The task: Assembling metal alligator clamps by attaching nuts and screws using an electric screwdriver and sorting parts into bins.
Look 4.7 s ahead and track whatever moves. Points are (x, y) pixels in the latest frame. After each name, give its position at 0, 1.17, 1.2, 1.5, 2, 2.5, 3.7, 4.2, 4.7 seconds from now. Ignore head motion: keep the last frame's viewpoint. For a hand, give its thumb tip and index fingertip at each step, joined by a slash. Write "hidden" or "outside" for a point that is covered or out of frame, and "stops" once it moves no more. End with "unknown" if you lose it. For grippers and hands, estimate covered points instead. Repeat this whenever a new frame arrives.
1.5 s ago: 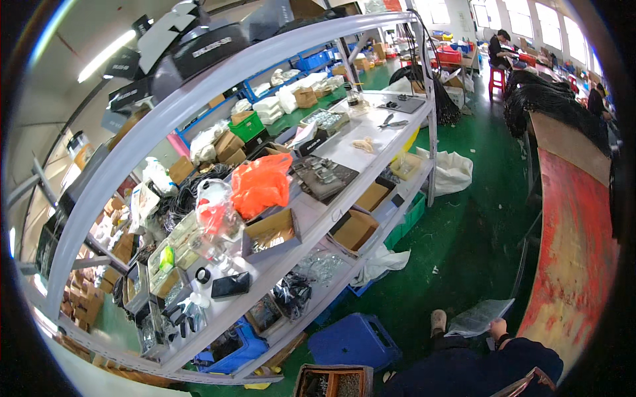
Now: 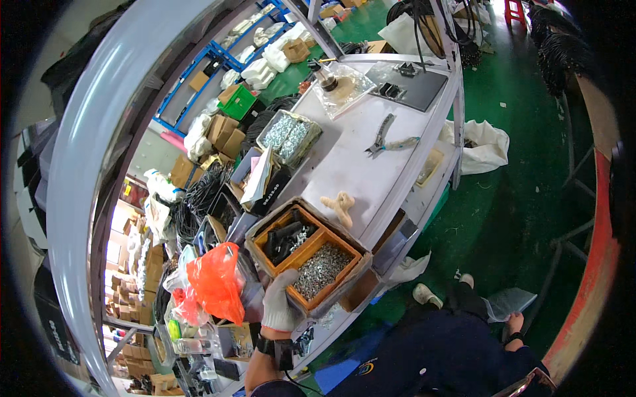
orange two-compartment parts bin: (306, 256) (306, 215) stops
clear plastic bag: (509, 303) (516, 257) (515, 255) hidden hidden hidden hidden (371, 328) (341, 321)
small beige rag: (340, 206) (361, 183) (355, 183) (267, 250) (179, 377) hidden hidden hidden hidden
left hand: (291, 276)/(295, 266) (356, 168)/(348, 170) (349, 167)/(343, 169) (257, 243)/(250, 236) (171, 387)/(174, 382) (174, 349)/(179, 350) (286, 390)/(276, 392) (399, 384)/(387, 383) outside
right hand: (511, 312)/(511, 313) (521, 262)/(523, 261) (519, 258)/(520, 257) (490, 235)/(490, 233) (465, 249)/(466, 246) (463, 265)/(465, 262) (448, 271)/(450, 267) (379, 314)/(383, 312) (326, 296)/(326, 301)

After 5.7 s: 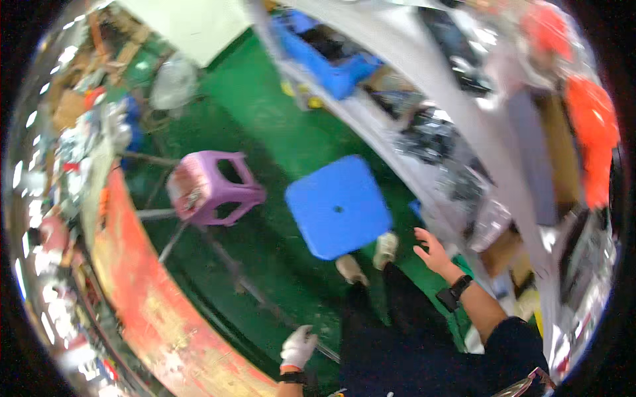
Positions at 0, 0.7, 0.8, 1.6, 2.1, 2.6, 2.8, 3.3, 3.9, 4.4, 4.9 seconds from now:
blue plastic stool: (338, 208) (281, 242) (272, 249) (276, 242) (280, 257) (285, 301) (284, 298) (279, 290) stops
metal alligator clamp: hidden (351, 205) (351, 205) (359, 212) (449, 137) hidden hidden hidden hidden hidden hidden
left hand: (317, 336)/(309, 327) (304, 303)/(281, 291) (297, 287)/(270, 274) (269, 262)/(248, 247) (271, 239)/(261, 236) (320, 289)/(313, 284) (311, 287)/(309, 283) (233, 255)/(235, 255) (217, 228)/(216, 232) (209, 229)/(210, 229) (219, 226)/(211, 219)
right hand: (421, 246)/(428, 224) (312, 266)/(310, 245) (320, 265)/(314, 255) (366, 233)/(368, 226) (456, 157)/(458, 137) (440, 225)/(433, 208) (424, 210)/(416, 194) (276, 136)/(266, 126) (195, 175)/(186, 171) (202, 188)/(191, 184) (214, 199)/(197, 192)

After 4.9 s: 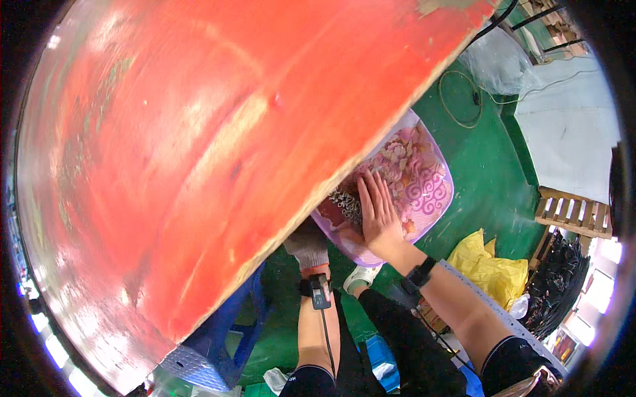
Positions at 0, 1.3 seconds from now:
pile of small silver screws: (346, 203) (310, 225)
right hand: (344, 225)/(362, 179) (330, 213)/(344, 172)

